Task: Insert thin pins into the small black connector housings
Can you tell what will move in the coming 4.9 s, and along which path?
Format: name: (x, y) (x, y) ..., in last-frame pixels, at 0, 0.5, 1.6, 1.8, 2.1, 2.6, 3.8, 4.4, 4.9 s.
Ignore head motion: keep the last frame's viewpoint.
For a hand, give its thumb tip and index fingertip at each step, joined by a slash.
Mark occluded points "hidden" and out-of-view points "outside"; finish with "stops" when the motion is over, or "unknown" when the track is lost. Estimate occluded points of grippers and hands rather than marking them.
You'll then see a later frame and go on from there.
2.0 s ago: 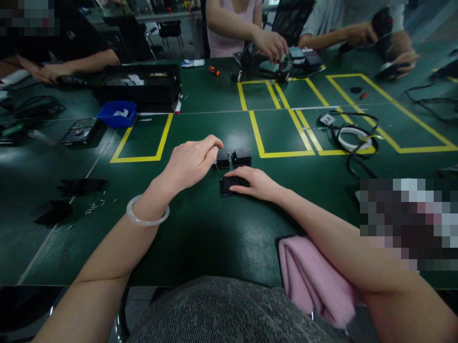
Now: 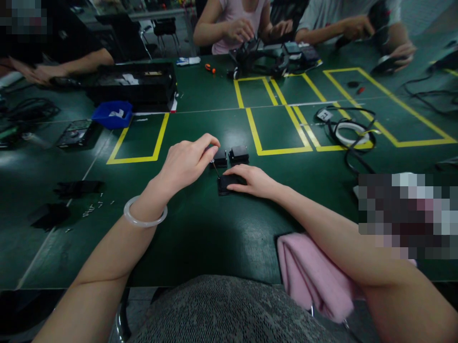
small screwdriver with clear purple handle: (212, 160) (212, 161) (211, 160) (210, 156) (222, 159) (231, 166) stops
left hand: (214, 147)/(216, 146) (214, 148)/(215, 150) (214, 149)/(211, 156) (210, 142)/(209, 150) (221, 150)/(221, 155) (224, 150)/(230, 148) (217, 178)/(216, 179) stops
right hand: (225, 187)/(221, 178) (225, 187)/(221, 177) (225, 187)/(221, 177) (225, 187)/(221, 175) (226, 182)/(220, 162) (232, 167)/(226, 172) (232, 170)/(227, 176) stops

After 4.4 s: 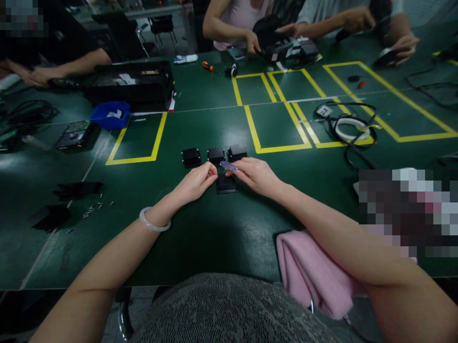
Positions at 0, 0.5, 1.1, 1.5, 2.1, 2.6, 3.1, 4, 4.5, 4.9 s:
small screwdriver with clear purple handle: (230, 167) (230, 167) (230, 167) (229, 166) (229, 166) (230, 167) (231, 166) (245, 150) (240, 165) (247, 157)
flat black cover plate: hidden hidden hidden hidden hidden hidden hidden (217, 159) (226, 167) (234, 159)
left hand: (217, 176)/(214, 177) (215, 176)/(213, 178) (217, 176)/(214, 178) (216, 176)/(214, 177) (211, 170)/(209, 172) (210, 173)/(209, 175) (209, 174)/(209, 176) (215, 157)/(213, 167) (223, 162)/(222, 175) (230, 189)/(225, 175)
right hand: (231, 170)/(225, 174) (230, 170)/(225, 174) (230, 170)/(225, 174) (230, 170)/(226, 174) (230, 170)/(225, 174) (230, 170)/(225, 174) (230, 170)/(226, 174) (241, 155)/(233, 159) (235, 167)/(234, 170) (238, 161)/(245, 166)

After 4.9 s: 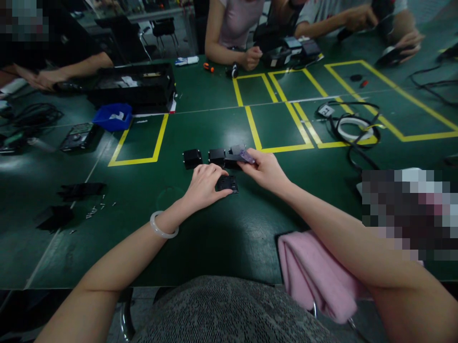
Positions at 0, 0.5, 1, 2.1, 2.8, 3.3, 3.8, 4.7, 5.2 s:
small screwdriver with clear purple handle: (248, 158) (226, 198) (222, 209) (225, 190) (227, 189) (228, 187) (228, 187) (232, 183) (237, 167)
small black housing: (226, 185) (198, 202) (197, 201) (211, 202) (163, 217) (118, 234) (57, 209) (88, 177) hidden
flat black cover plate: (235, 160) (217, 193) (214, 199) (218, 202) (172, 214) (130, 227) hidden hidden hidden
left hand: (231, 190)/(226, 176) (203, 207)/(203, 197) (200, 208)/(202, 196) (213, 208)/(212, 194) (168, 222)/(165, 212) (121, 238)/(119, 226) (62, 205)/(55, 198) (93, 178)/(92, 171) unknown
right hand: (238, 162)/(246, 167) (228, 192)/(226, 192) (224, 204)/(221, 203) (229, 190)/(218, 181) (229, 189)/(219, 183) (229, 189)/(221, 184) (229, 189)/(221, 186) (231, 185)/(225, 183) (234, 172)/(231, 172)

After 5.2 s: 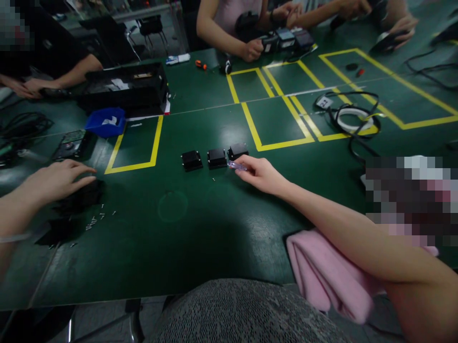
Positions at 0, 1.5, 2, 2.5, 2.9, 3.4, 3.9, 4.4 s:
small screwdriver with clear purple handle: (238, 167) (246, 153) (249, 147) (253, 161) (254, 155) (256, 148) (248, 155) (247, 158)
small black housing: (191, 160) (191, 160) (191, 160) (192, 170) (221, 186) (230, 183) stops
right hand: (235, 172)/(232, 171) (236, 154)/(237, 161) (242, 147)/(241, 153) (244, 147)/(240, 160) (249, 142)/(245, 156) (253, 132)/(249, 146) (248, 140)/(245, 151) (246, 140)/(246, 153)

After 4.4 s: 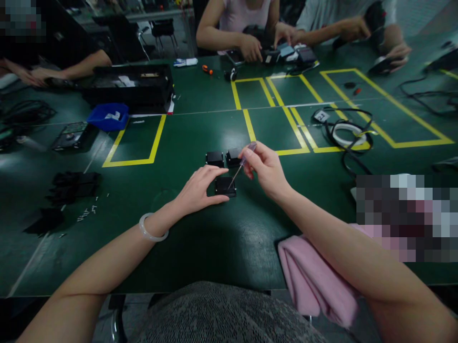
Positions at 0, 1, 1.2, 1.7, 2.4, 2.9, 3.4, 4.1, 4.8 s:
small screwdriver with clear purple handle: (243, 162) (197, 166) (191, 170) (197, 171) (199, 172) (212, 168) stops
left hand: (229, 195)/(228, 172) (192, 157)/(185, 154) (183, 160)/(180, 160) (192, 163)/(191, 167) (198, 166)/(199, 168) (219, 160)/(214, 166) (212, 156)/(217, 158) (211, 155)/(210, 167) (215, 152)/(212, 168)
right hand: (242, 146)/(242, 157) (221, 188)/(218, 175) (221, 196)/(213, 177) (223, 192)/(215, 179) (223, 191)/(216, 178) stops

